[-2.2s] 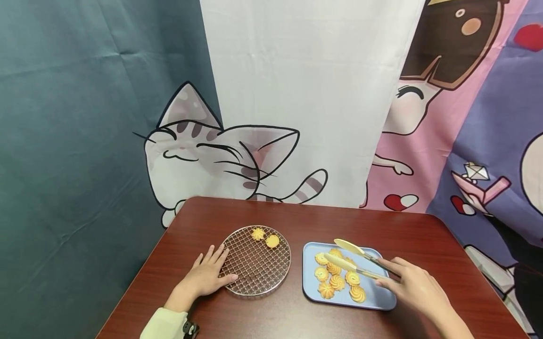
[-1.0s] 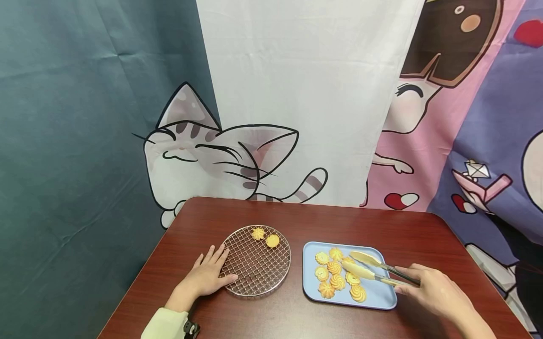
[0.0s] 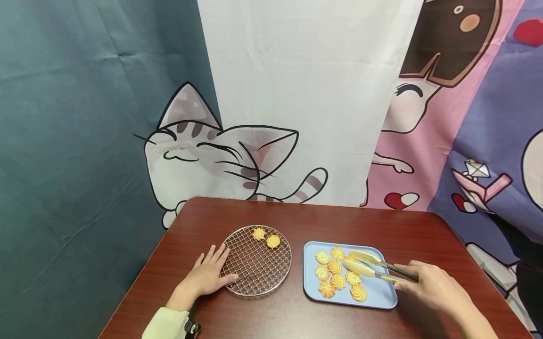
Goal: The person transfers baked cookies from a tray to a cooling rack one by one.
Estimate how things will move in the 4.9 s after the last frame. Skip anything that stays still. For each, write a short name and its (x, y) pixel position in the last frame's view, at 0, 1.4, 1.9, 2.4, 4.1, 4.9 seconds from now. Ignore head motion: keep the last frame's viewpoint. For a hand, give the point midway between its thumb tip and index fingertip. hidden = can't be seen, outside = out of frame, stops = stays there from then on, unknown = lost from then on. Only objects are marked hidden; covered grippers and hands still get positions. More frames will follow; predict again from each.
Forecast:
tongs with pale yellow tips: (382, 270) (378, 264) (366, 260) (351, 256) (312, 252) (307, 254)
golden star-shaped cookie: (350, 261) (345, 253) (334, 251) (320, 249) (286, 249) (281, 252)
right hand: (395, 281) (390, 274) (377, 269) (362, 265) (324, 258) (317, 260)

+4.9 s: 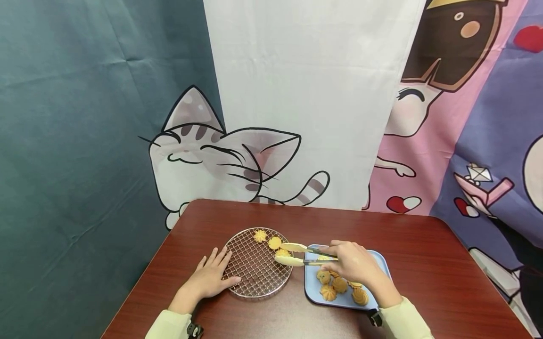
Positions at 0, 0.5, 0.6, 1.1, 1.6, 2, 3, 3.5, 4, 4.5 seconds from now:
tongs with pale yellow tips: (309, 256) (309, 258) (309, 258) (315, 255) (334, 255) (350, 258) (382, 276) (390, 289) stops
right hand: (319, 262) (319, 263) (319, 263) (325, 261) (345, 262) (360, 266) (398, 290) (404, 301) stops

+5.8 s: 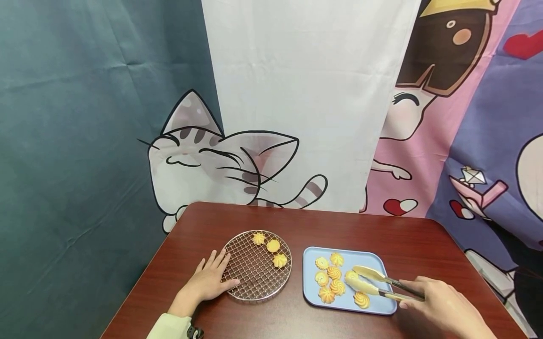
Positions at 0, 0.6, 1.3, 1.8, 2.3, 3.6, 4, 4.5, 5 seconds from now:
tongs with pale yellow tips: (386, 287) (386, 287) (380, 280) (366, 274) (354, 269) (313, 255) (300, 251) (287, 249) (278, 245)
pale yellow speckled cookie: (351, 277) (352, 276) (345, 268) (334, 264) (321, 260) (283, 252) (271, 249) (259, 248) (250, 244)
right hand: (399, 299) (399, 299) (394, 293) (381, 284) (366, 279) (325, 261) (312, 256) (298, 253) (287, 249)

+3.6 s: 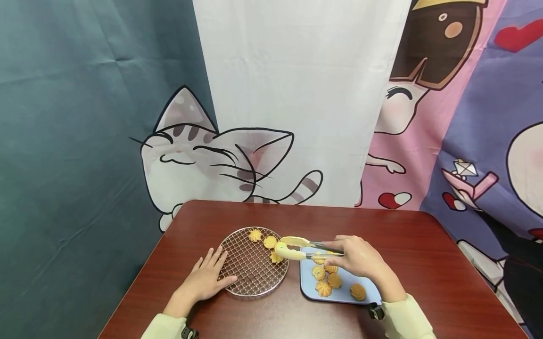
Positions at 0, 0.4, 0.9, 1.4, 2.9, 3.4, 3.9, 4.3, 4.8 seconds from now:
tongs with pale yellow tips: (311, 250) (297, 247) (285, 245) (275, 241) (265, 243) (267, 244) (273, 245) (287, 245) (305, 247)
pale yellow speckled cookie: (281, 249) (268, 245) (257, 245) (248, 241) (238, 241) stops
right hand: (322, 256) (309, 251) (295, 249) (284, 245) (269, 247) (273, 248) (286, 248) (299, 249) (320, 253)

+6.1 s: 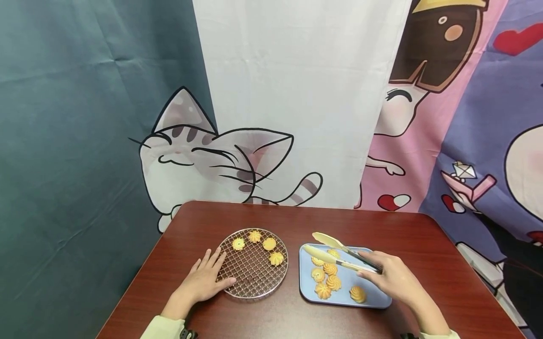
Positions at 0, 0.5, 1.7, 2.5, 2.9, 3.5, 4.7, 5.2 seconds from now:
tongs with pale yellow tips: (341, 256) (353, 261) (386, 289) (398, 299) (395, 297) (394, 296) (393, 295) (387, 290)
golden swirl cookie: (357, 294) (357, 294) (357, 294) (357, 294) (357, 294) (358, 290) (358, 283) (351, 278)
right hand: (357, 265) (370, 271) (405, 300) (418, 312) (414, 308) (412, 308) (410, 307) (403, 304)

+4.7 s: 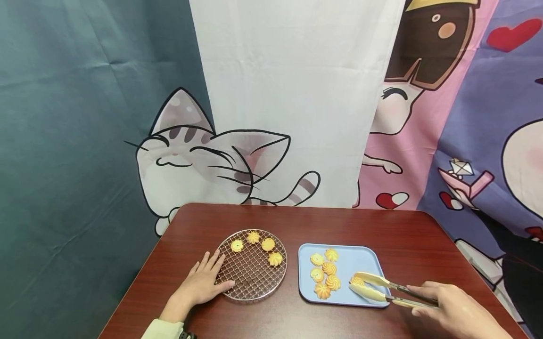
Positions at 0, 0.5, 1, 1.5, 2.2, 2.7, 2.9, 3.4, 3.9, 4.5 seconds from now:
tongs with pale yellow tips: (392, 293) (386, 288) (374, 284) (362, 280) (339, 272) (323, 265) (317, 263) (303, 260) (288, 256) (279, 254)
golden swirl cookie: (357, 282) (350, 277) (340, 273) (328, 271) (308, 266) (294, 261) (287, 260) (274, 256) (261, 254) (252, 253)
right hand: (409, 305) (402, 302) (391, 296) (378, 291) (355, 281) (339, 271) (332, 269) (317, 265) (301, 260) (289, 258)

